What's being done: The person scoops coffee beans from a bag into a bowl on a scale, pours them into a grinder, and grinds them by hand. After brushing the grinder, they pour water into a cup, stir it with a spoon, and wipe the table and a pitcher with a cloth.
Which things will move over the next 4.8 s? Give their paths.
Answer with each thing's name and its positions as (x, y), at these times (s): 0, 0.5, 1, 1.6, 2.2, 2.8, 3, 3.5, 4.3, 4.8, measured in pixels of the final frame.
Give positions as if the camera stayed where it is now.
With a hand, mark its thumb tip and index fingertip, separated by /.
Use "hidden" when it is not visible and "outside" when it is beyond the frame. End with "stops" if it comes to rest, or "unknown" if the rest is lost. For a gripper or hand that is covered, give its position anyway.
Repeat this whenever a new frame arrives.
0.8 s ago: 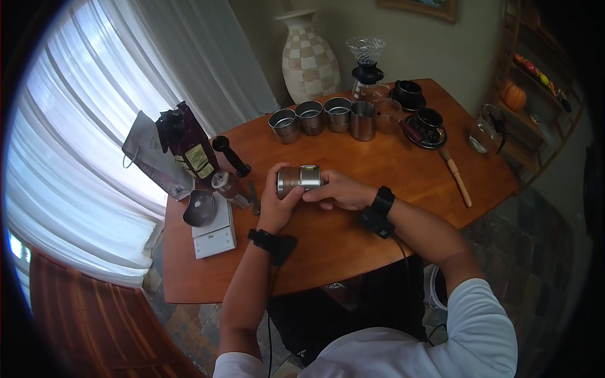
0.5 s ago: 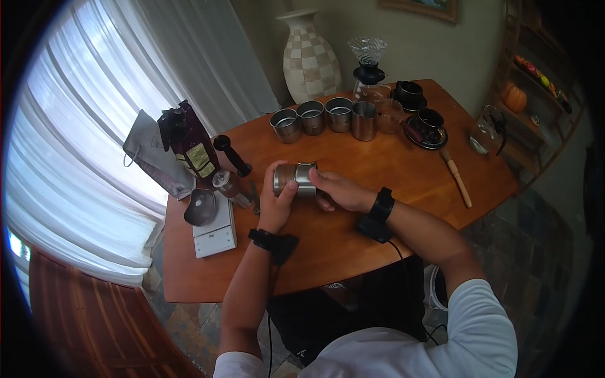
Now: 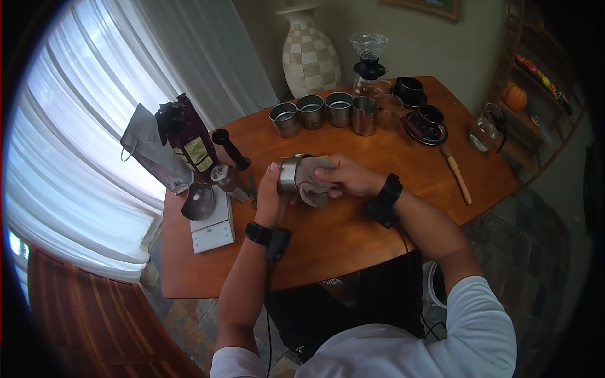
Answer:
stainless steel cup: (291, 175) (283, 170) (297, 175) (286, 161) (254, 136) stops
gray cleaning cloth: (315, 180) (306, 166) (322, 177) (319, 179) (276, 157) (271, 151) (300, 169) (343, 161) (338, 167) (303, 237)
left hand: (272, 163)/(290, 160) (268, 160)/(280, 162) (290, 165)/(288, 158) (260, 161)/(270, 160) (262, 165)/(276, 168) (263, 164)/(272, 167) (295, 171)/(290, 162) (306, 178)/(311, 172) (281, 168)/(292, 165) (252, 164)/(271, 154)
right hand: (317, 166)/(314, 181) (317, 178)/(311, 169) (325, 175)/(315, 175) (313, 168)/(306, 156) (257, 148)/(263, 146) (258, 143)/(261, 137) (288, 151)/(284, 151) (352, 172)/(342, 157) (354, 183)/(335, 172) (331, 240)/(306, 241)

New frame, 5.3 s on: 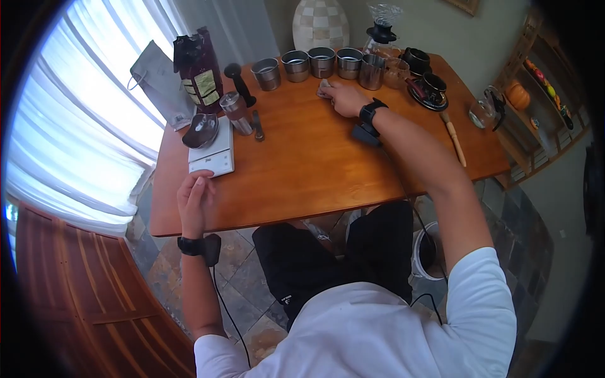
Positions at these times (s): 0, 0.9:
gray cleaning cloth: (325, 90) (202, 214)
left hand: (201, 177)/(212, 173) (148, 199)/(158, 201)
right hand: (333, 99)/(319, 92) (221, 215)/(203, 219)

